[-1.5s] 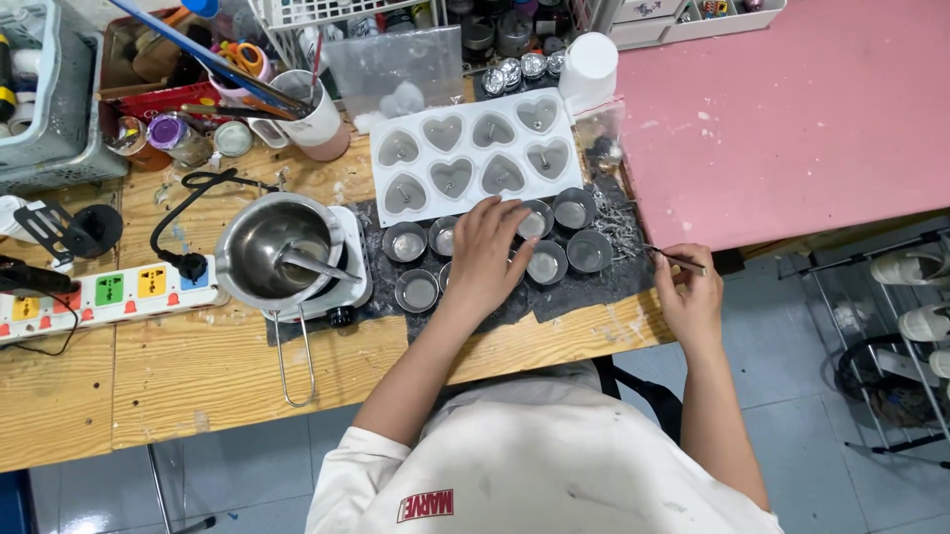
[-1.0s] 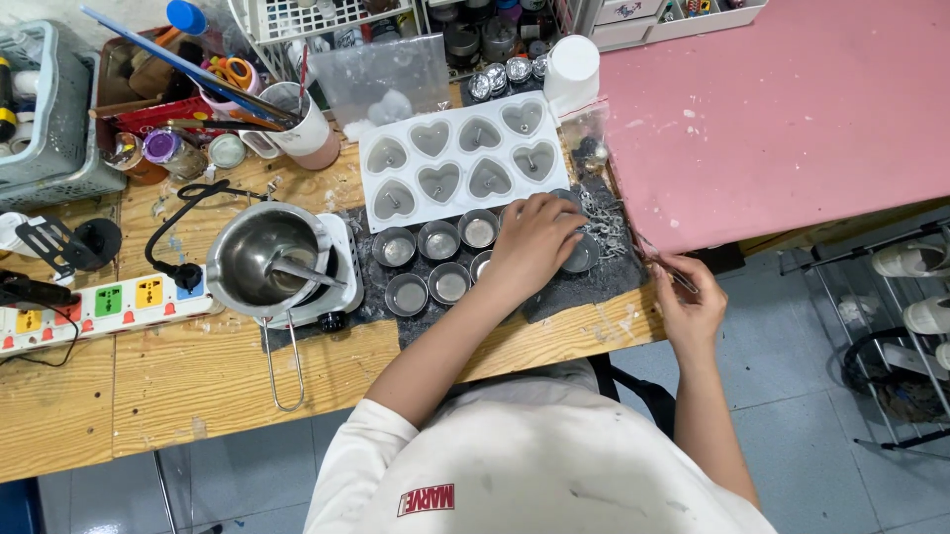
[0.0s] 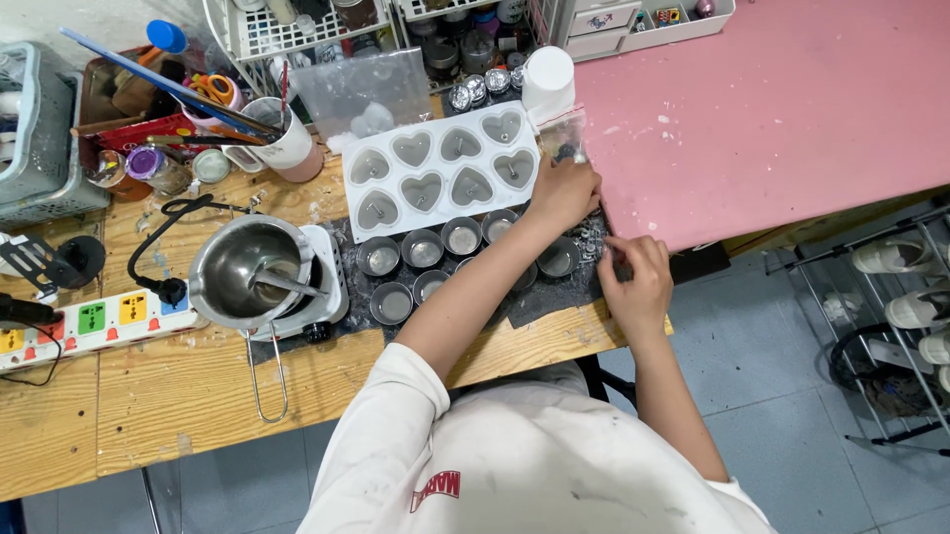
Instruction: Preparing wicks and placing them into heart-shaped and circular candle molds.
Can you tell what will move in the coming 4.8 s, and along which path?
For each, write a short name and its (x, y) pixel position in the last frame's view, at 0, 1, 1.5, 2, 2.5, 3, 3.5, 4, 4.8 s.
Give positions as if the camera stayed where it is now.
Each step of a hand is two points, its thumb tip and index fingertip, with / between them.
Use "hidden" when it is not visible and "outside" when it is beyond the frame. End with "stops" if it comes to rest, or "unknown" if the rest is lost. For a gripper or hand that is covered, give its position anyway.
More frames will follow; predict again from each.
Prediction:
short candle wick with metal tab: hidden (552, 222) (493, 250) (476, 241) (482, 240) (481, 242) (420, 159) (420, 157) hidden
left hand: (594, 199)/(588, 194) (545, 225)/(538, 218) (480, 247)/(492, 240) (469, 247)/(477, 234) (474, 251)/(475, 231) (470, 250)/(474, 233) (457, 248)/(434, 223) (461, 253)/(426, 231) (457, 250)/(427, 229)
right hand: (604, 252)/(608, 241) (548, 233)/(552, 220) (489, 260)/(481, 237) (472, 249)/(467, 230) (487, 238)/(486, 228) (486, 241)/(483, 228) (428, 156)/(428, 146) (425, 159)/(427, 152) (428, 158)/(432, 154)

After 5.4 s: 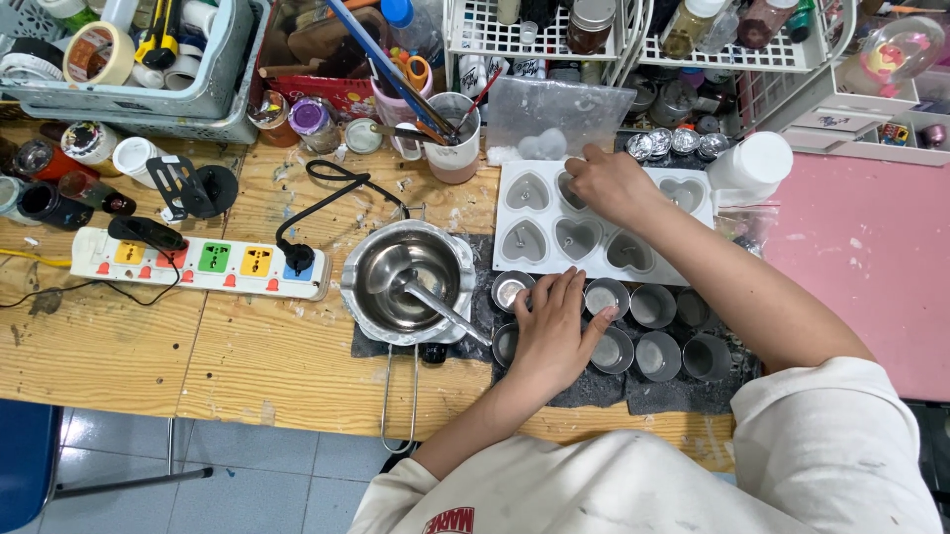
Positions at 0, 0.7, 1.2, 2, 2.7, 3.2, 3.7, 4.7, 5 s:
left hand: (611, 314)/(577, 275) (606, 311)/(567, 274) (605, 313)/(566, 275) (605, 314)/(567, 274) (661, 367)/(670, 342) (715, 345)/(722, 328) (720, 312)/(721, 313) (737, 335)/(749, 318) (745, 378)/(746, 359)
right hand: (588, 190)/(587, 193) (587, 188)/(585, 191) (585, 188)/(584, 190) (590, 188)/(594, 186) (790, 346)/(801, 340) (745, 363)/(751, 346) (731, 351)/(741, 342) (746, 344)/(756, 337) (746, 376)/(753, 366)

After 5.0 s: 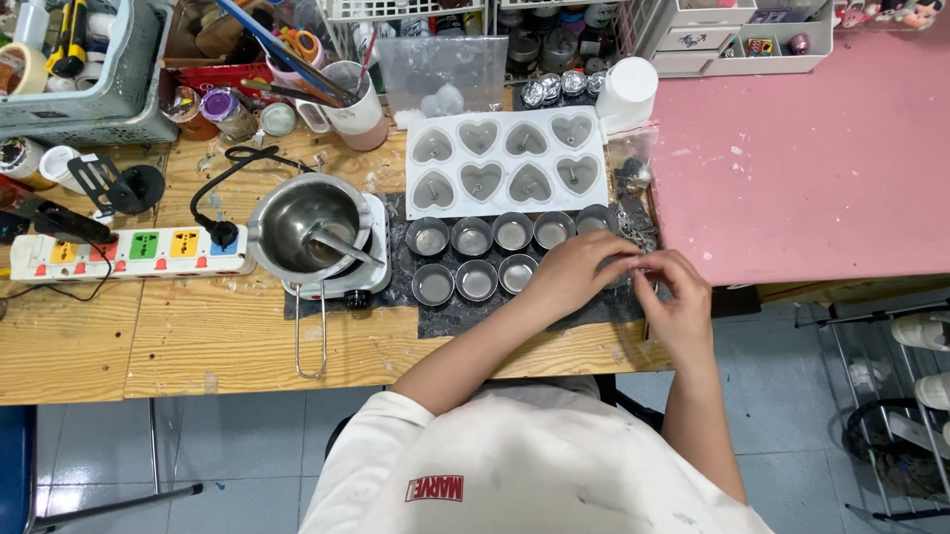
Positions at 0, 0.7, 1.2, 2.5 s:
short candle wick with metal tab: (637, 261) (544, 297) (535, 307) (546, 320)
left hand: (632, 267)/(635, 253) (540, 287)/(544, 284) (528, 296)/(533, 305) (538, 328)/(542, 318)
right hand: (640, 271)/(642, 260) (554, 312)/(554, 305) (536, 319)/(535, 311) (554, 325)/(553, 316)

